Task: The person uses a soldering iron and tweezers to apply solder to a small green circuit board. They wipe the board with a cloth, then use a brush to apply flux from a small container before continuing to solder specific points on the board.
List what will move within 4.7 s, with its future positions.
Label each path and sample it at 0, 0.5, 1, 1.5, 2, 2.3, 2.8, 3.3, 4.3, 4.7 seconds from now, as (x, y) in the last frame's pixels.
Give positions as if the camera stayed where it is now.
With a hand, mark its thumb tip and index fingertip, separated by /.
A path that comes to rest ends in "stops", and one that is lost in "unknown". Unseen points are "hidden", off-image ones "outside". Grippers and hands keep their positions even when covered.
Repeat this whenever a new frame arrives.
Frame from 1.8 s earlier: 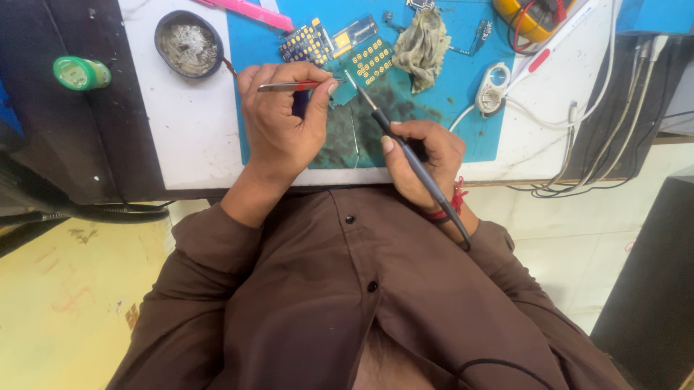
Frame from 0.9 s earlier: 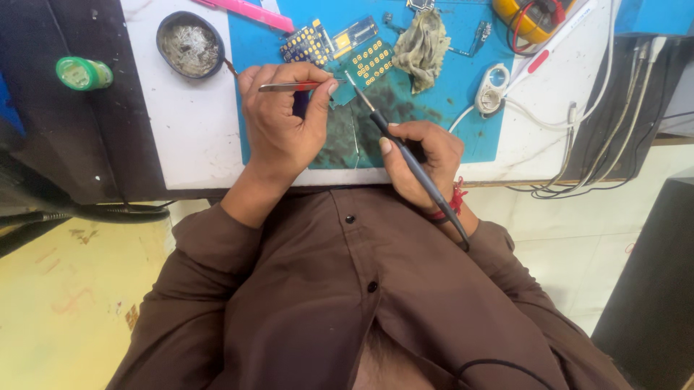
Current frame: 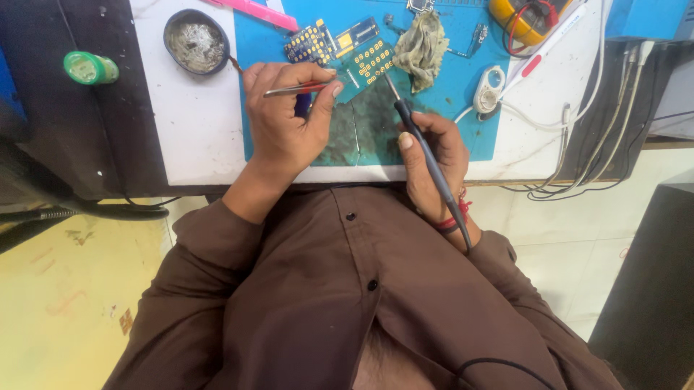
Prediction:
black and grey soldering iron: (430, 159) (414, 161) (410, 162) (409, 163) (408, 164) (409, 163) (411, 166) (405, 163) stops
red and silver tweezers: (304, 88) (136, 71) (152, 62) (134, 60) (132, 57) (127, 69) (308, 106) (320, 105) (313, 104) (313, 103)
left hand: (338, 84)/(327, 80) (175, 50)/(162, 52) (190, 34)/(180, 40) (170, 32)/(159, 35) (167, 32)/(158, 39) (166, 44)/(156, 48) (339, 97)/(332, 92) (348, 98)/(340, 95) (343, 97)/(334, 95) (343, 96)/(334, 95)
right hand: (406, 137)/(415, 117) (391, 145)/(402, 125) (387, 146)/(398, 126) (386, 147)/(397, 127) (386, 147)/(397, 127) (388, 146)/(399, 127) (389, 144)/(397, 132) (382, 143)/(393, 129) stops

